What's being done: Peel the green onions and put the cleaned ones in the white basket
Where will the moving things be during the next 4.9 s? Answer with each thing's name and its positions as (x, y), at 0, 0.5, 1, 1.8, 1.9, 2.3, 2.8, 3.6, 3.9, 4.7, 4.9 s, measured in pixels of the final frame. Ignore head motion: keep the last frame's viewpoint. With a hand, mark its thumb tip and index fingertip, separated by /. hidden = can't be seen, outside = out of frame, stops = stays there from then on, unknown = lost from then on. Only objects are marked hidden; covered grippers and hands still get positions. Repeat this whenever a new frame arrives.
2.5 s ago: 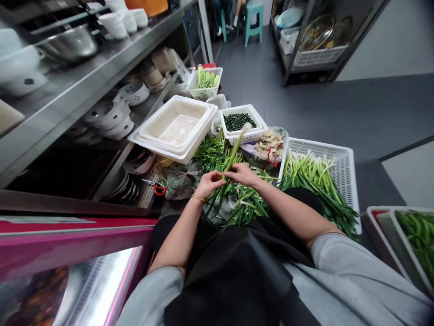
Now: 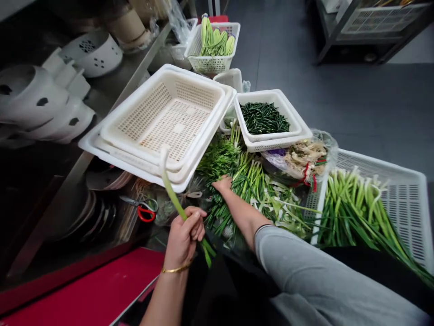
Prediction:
bunch of peeled green onions: (178, 205) (172, 210) (154, 238) (190, 218) (204, 221) (253, 255) (297, 286) (217, 255) (301, 313) outside outside
bundle of unpeeled green onions: (234, 186) (236, 188) (231, 223) (234, 224) stops
long green onion: hidden hidden hidden (248, 197) (254, 202) (280, 248) (322, 269) hidden (331, 288) outside outside
left hand: (203, 211)/(206, 215) (197, 219)/(199, 223) (182, 242)/(183, 242) (208, 227)/(213, 225) (224, 233)/(226, 227) (279, 284)/(266, 267) outside/(293, 316) (232, 283)/(223, 273) outside/(322, 281) outside outside
right hand: (215, 182)/(227, 173) (231, 177)/(234, 175) (229, 279)/(226, 267) (243, 199)/(246, 203) (250, 199)/(255, 202) (271, 260)/(275, 254) (298, 299)/(307, 300) unknown

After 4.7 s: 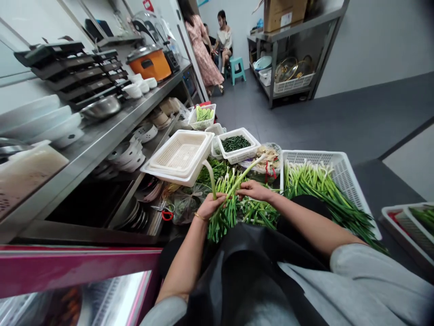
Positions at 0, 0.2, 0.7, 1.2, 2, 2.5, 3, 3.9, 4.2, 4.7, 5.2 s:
bunch of peeled green onions: (213, 186) (197, 197) (200, 194) (198, 200) (186, 182) (191, 188) (220, 185) (216, 191) (214, 188) (216, 184) (191, 188)
long green onion: (237, 183) (214, 191) (219, 195) (201, 196) (184, 170) (193, 183) hidden hidden hidden hidden hidden
long green onion: hidden hidden hidden hidden hidden (230, 181) (224, 181) (229, 177) (225, 178) (221, 175) hidden
left hand: (226, 196)/(230, 198) (210, 198)/(215, 200) (212, 201)/(217, 203) (206, 200)/(211, 195) (196, 185)/(201, 179) (199, 187)/(202, 185) (224, 193)/(224, 190) (229, 198)/(227, 197) (223, 196)/(224, 197) (221, 194)/(221, 197) (199, 188)/(202, 186)
right hand: (237, 191)/(239, 196) (266, 175)/(262, 177) (236, 187)/(232, 181) (279, 151)/(280, 164) (256, 133)/(251, 139) (225, 183)/(227, 183) (224, 191)/(222, 189) (223, 181)/(227, 183) (254, 157)/(255, 166) (219, 161)/(219, 167) (231, 179)/(235, 177)

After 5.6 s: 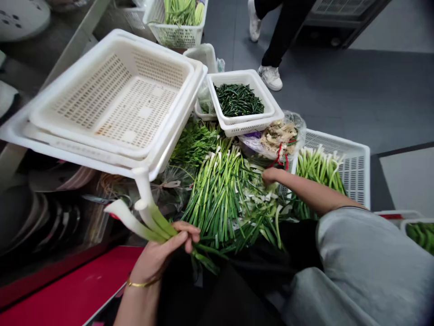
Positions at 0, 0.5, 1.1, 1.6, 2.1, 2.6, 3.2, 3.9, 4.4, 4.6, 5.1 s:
bunch of peeled green onions: (163, 231) (173, 217) (220, 218) (200, 215) (226, 238) (241, 265) (208, 248) (230, 254) (219, 242) (212, 231) (223, 238)
long green onion: hidden (236, 172) (260, 207) (228, 196) (272, 219) (322, 266) (292, 284) (296, 253) (251, 217) (239, 211) (278, 224)
left hand: (185, 233)/(195, 230) (194, 217)/(197, 210) (233, 234)/(228, 228) (213, 230)/(207, 228) (248, 263)/(237, 248) (270, 298)/(257, 271) (232, 269)/(223, 248) (259, 284)/(247, 257) (243, 267)/(238, 247) (238, 252)/(232, 233) (245, 267)/(239, 248)
right hand: (260, 183)/(260, 183) (230, 171)/(233, 176) (236, 226)/(244, 223) outside (252, 245)/(257, 241) (318, 311)/(311, 302) outside (323, 314)/(287, 257) (398, 267)/(348, 251) (367, 211)/(359, 228) (264, 294)/(269, 275)

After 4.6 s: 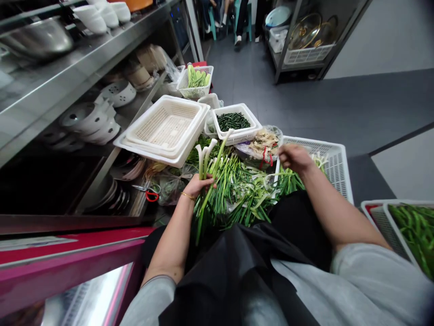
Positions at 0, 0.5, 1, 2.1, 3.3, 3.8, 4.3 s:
bunch of peeled green onions: (204, 172) (208, 174) (204, 173) (182, 180) (203, 180) (212, 183) (194, 184)
long green onion: (217, 163) (230, 161) (219, 161) hidden hidden hidden hidden
long green onion: hidden hidden hidden hidden (226, 179) (223, 174) (203, 182)
left hand: (215, 180)/(216, 180) (219, 185)/(219, 184) (214, 181)/(216, 182) (191, 179)/(192, 184) (218, 184)/(218, 180) (225, 189)/(224, 189) (204, 186)/(207, 186)
right hand: (271, 153)/(276, 166) (219, 178)/(227, 182) (255, 178)/(264, 181) (265, 177)/(270, 180) (224, 179)/(229, 177) (228, 184)/(231, 184) (256, 162)/(259, 165)

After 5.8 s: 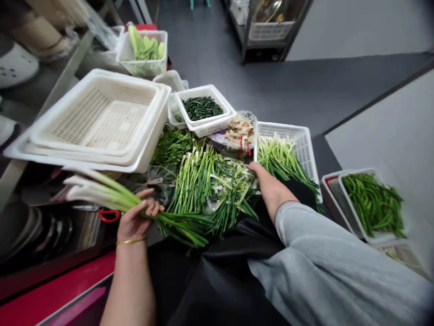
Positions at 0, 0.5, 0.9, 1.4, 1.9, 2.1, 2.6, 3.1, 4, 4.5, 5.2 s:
bunch of peeled green onions: (132, 203) (139, 188) (135, 190) (137, 186) (181, 175) (187, 182) (171, 203) (183, 195) (169, 192) (138, 192) (160, 185)
thin green onion: hidden hidden hidden (198, 158) (196, 155) (198, 168) (192, 183) (203, 175) (177, 180) hidden hidden
left hand: (147, 202)/(152, 189) (157, 194)/(163, 188) (153, 188)/(159, 184) (155, 185)/(158, 185) (194, 181)/(192, 178) (204, 189)/(200, 189) (188, 216)/(187, 211) (202, 204)/(201, 199) (186, 194)/(185, 192) (153, 196)/(162, 191) (174, 183)/(177, 181)
right hand: (243, 164)/(244, 164) (209, 159)/(210, 159) (225, 175)/(225, 175) (195, 158)/(198, 160) (189, 163)/(199, 163) (194, 188)/(205, 187) (268, 139)/(270, 142) (192, 200)/(196, 201) (194, 203)/(198, 201) (214, 188)/(215, 186) (201, 166)/(202, 167)

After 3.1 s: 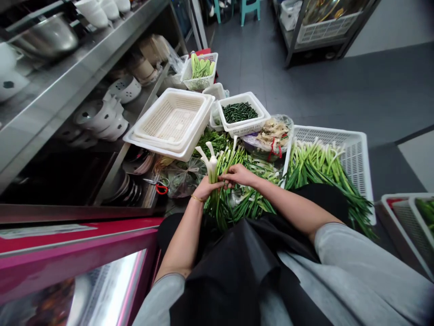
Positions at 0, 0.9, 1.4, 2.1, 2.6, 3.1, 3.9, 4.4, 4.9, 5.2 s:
bunch of peeled green onions: (213, 177) (204, 172) (185, 167) (197, 168) (218, 175) (218, 181) (195, 164) (196, 164) (195, 167) (202, 167)
thin green onion: (229, 163) (210, 165) hidden hidden hidden hidden hidden hidden hidden hidden
thin green onion: hidden hidden hidden (233, 159) (233, 166) (223, 170) (201, 162) (199, 154) hidden hidden
left hand: (226, 185)/(226, 183) (215, 175)/(215, 175) (194, 171)/(199, 171) (207, 168)/(209, 168) (232, 184)/(230, 180) (228, 192)/(228, 191) (202, 163)/(204, 163) (206, 163)/(206, 158) (205, 168)/(204, 167) (213, 171)/(212, 169)
right hand: (219, 179)/(222, 182) (220, 185)/(223, 185) (238, 182)/(239, 180) (229, 162)/(230, 163) (225, 181)/(231, 183) (221, 167)/(227, 170) (216, 150)/(219, 155) (205, 166)/(208, 170) (256, 108)/(258, 129) (215, 168)/(219, 167)

